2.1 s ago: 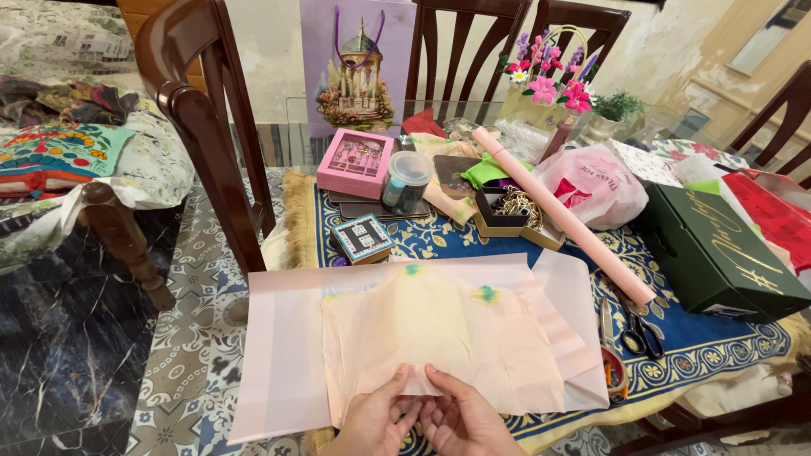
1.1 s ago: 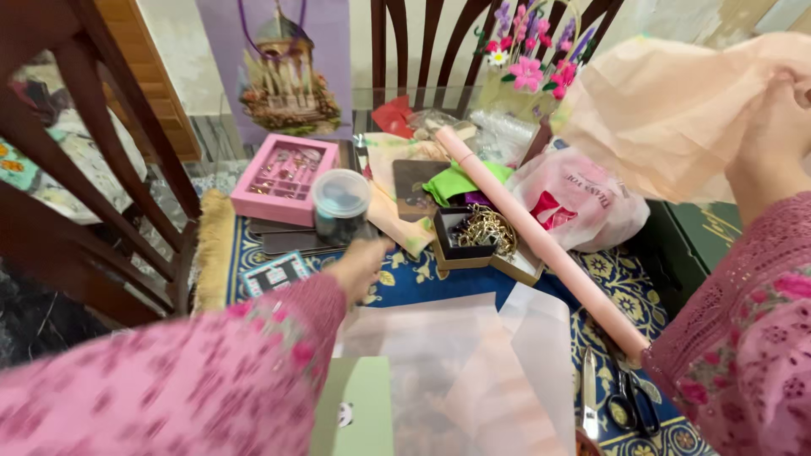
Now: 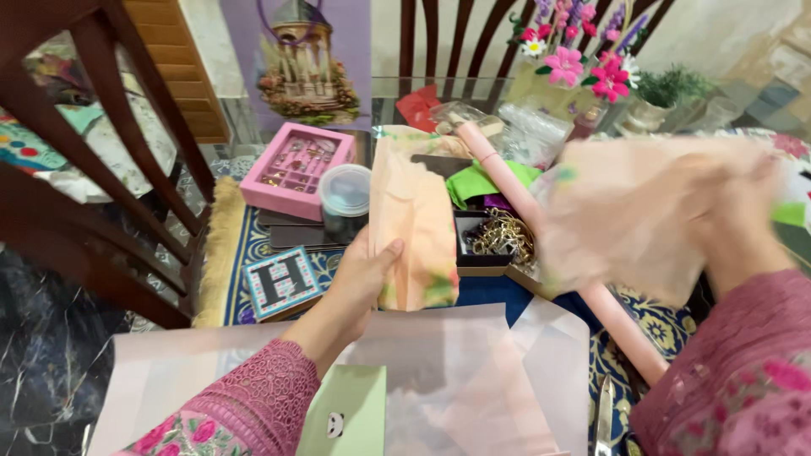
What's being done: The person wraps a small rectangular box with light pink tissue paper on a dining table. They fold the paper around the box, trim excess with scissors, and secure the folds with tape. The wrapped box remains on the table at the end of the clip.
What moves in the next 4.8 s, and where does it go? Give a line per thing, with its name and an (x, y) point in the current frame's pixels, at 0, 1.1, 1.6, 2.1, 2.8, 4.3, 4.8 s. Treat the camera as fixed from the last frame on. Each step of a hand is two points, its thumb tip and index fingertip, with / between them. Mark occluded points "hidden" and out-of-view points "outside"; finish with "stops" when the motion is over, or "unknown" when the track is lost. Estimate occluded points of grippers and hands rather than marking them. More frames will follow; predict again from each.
small peach tissue sheet with green spots: (640, 213) (623, 212) stops
long peach tissue sheet with pink flowers: (413, 234) outside outside outside outside outside outside
left hand: (398, 239)/(401, 222) outside outside (255, 443)/(275, 438) (219, 431)/(220, 425) outside/(335, 417) outside/(335, 414)
right hand: (676, 163)/(655, 165) outside outside outside/(409, 451) (453, 431)/(500, 386) (501, 442)/(482, 439) (556, 438)/(507, 447)

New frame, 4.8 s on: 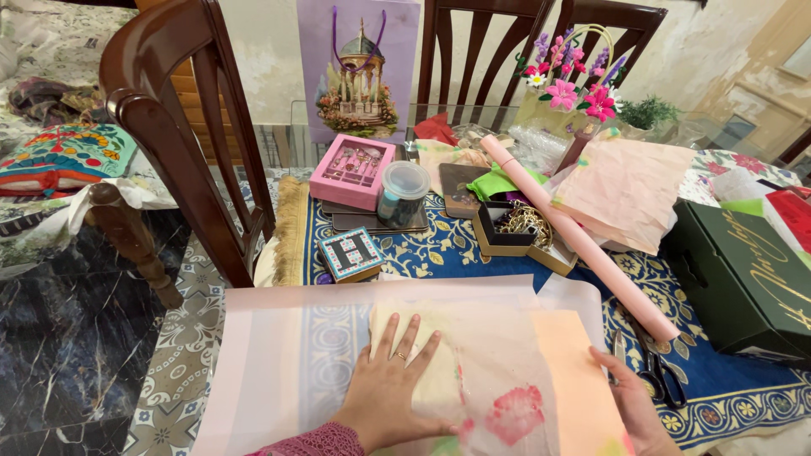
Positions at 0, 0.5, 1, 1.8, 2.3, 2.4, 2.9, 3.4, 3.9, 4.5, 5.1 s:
long peach tissue sheet with pink flowers: (488, 380) (480, 377) (502, 376) (466, 348) (387, 347) (376, 344) (355, 348) (369, 345) (395, 354) (401, 368) (428, 340)
left hand: (453, 433)/(433, 333) (454, 434)/(430, 333) (459, 422)/(433, 332) (347, 329)/(329, 309) (233, 320)/(223, 309) (228, 325)/(218, 314) (221, 331)/(219, 321) (174, 325)/(163, 315) (366, 357)/(310, 305) (434, 378)/(425, 335) (369, 333)/(368, 311)
right hand: (593, 353)/(555, 367) (590, 385)/(581, 368) (620, 380)/(610, 369) (620, 373)/(601, 368) (551, 350)/(526, 352) (551, 341)/(511, 342) (507, 344)/(486, 338) (562, 355)/(555, 354) (609, 320)/(551, 332) (594, 343)/(589, 319) (590, 346)/(609, 309)

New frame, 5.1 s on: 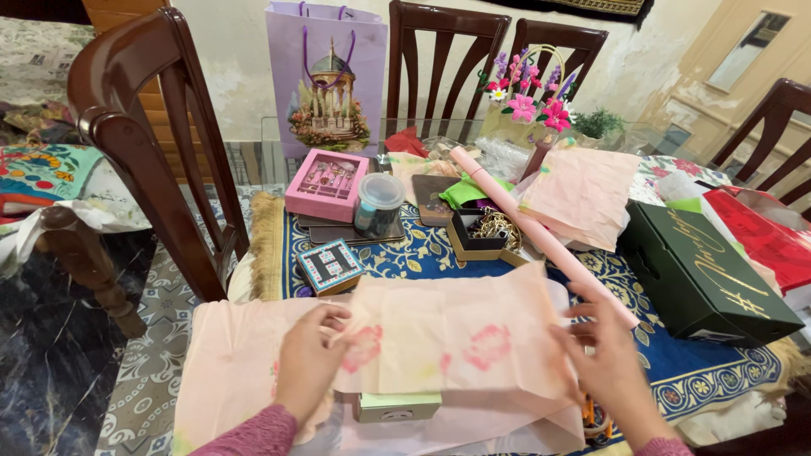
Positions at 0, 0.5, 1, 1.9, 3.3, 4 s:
long peach tissue sheet with pink flowers: (405, 342) (333, 333) (361, 316) (335, 317) (342, 322) (353, 305)
left hand: (348, 340)/(345, 318) (232, 326)/(224, 306) (317, 282)/(317, 261) (257, 281)/(262, 259) (438, 316)/(418, 290) (434, 266)/(437, 244)
right hand: (555, 334)/(568, 299) (501, 369)/(516, 362) (521, 344)/(524, 342) (483, 365)/(482, 427) (480, 344)/(468, 340) (464, 325)/(434, 316)

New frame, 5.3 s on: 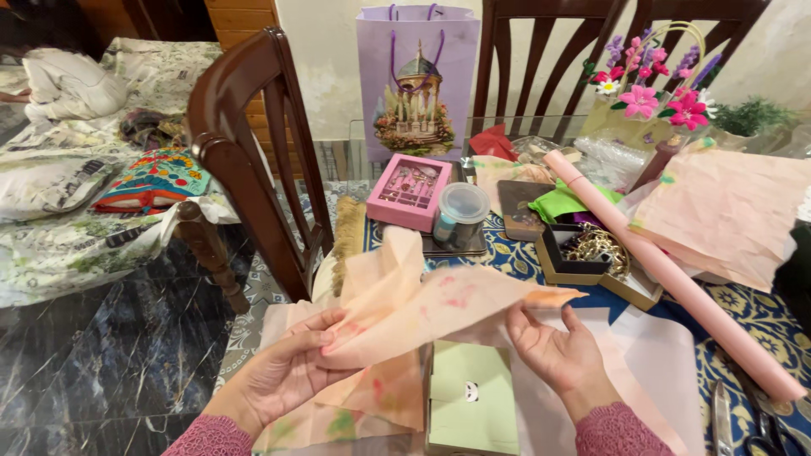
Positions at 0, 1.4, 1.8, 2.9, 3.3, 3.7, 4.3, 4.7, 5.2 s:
long peach tissue sheet with pink flowers: (387, 317) (403, 305) (402, 303) (383, 255) (388, 319) (370, 341) (380, 325) (396, 316) (392, 334)
left hand: (323, 336)/(344, 314) (408, 314)/(434, 270) (396, 314)/(416, 264) (373, 195)/(375, 190) (295, 363)/(325, 349) (348, 324)/(333, 332) (439, 369)/(395, 322) (397, 306)/(410, 305) (378, 289)/(445, 347)
right hand: (566, 302)/(524, 295) (536, 366)/(550, 356) (523, 329)/(528, 334) (654, 319)/(651, 304) (613, 374)/(605, 360) (500, 369)/(508, 358) (479, 336)/(486, 348) (552, 331)/(517, 313) (535, 326)/(544, 325)

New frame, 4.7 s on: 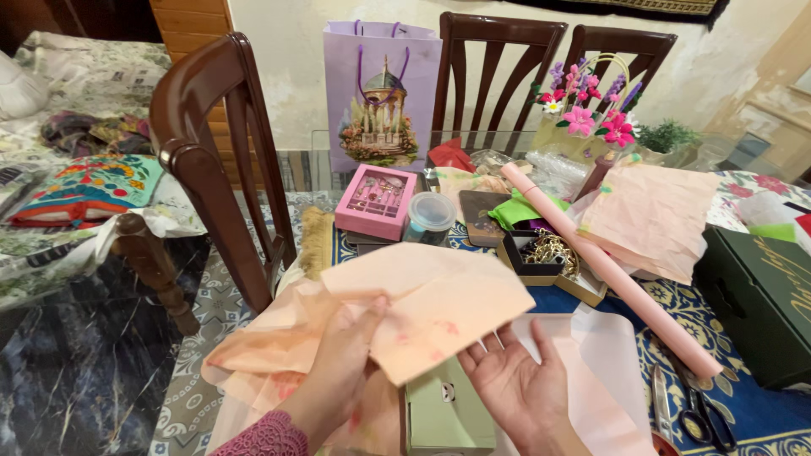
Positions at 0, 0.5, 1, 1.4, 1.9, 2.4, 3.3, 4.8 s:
long peach tissue sheet with pink flowers: (380, 317) (377, 334) (383, 353) (394, 356) (405, 340) (418, 343) (402, 333) (413, 323)
left hand: (377, 308)/(389, 307) (362, 292)/(425, 345) (379, 317)/(378, 302) (391, 327)/(423, 333) (376, 276)/(397, 274) (404, 295)/(430, 291) (373, 259)/(396, 251) (385, 252)/(417, 259)
right hand: (519, 323)/(487, 309) (503, 320)/(510, 320) (501, 361)/(500, 348) (537, 363)/(526, 366) (530, 395)/(521, 373) (643, 363)/(561, 323) (509, 388)/(486, 368) (551, 384)/(540, 379)

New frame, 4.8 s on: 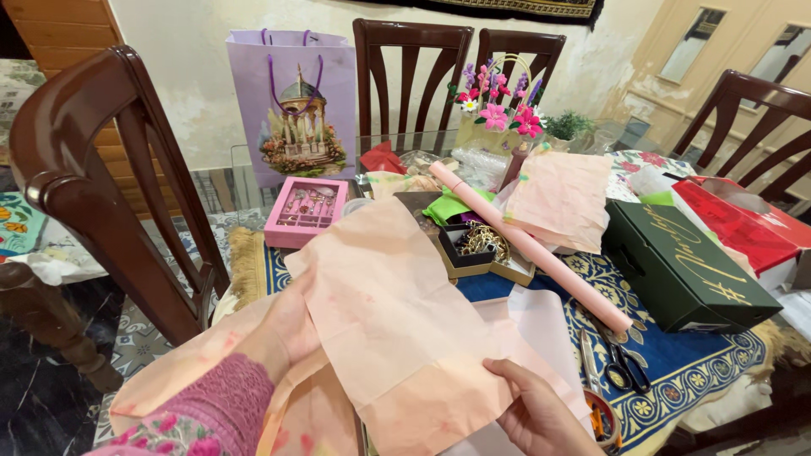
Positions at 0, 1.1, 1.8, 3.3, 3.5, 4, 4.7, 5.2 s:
long peach tissue sheet with pink flowers: (355, 329) (347, 357) (355, 368) (354, 358) (367, 367) (390, 343) (410, 326) (441, 300)
left hand: (319, 262)/(354, 264) (367, 360)/(377, 356) (346, 297)/(362, 293) (362, 335)/(369, 320) (374, 331)/(389, 332) (392, 318)/(404, 319) (432, 321)/(444, 329) (438, 264)/(451, 267)
right hand: (494, 363)/(485, 360) (495, 363)/(475, 349) (503, 398)/(501, 399) (502, 414)/(495, 416) (517, 434)/(521, 450) (640, 429)/(615, 432) outside (737, 451)/outside

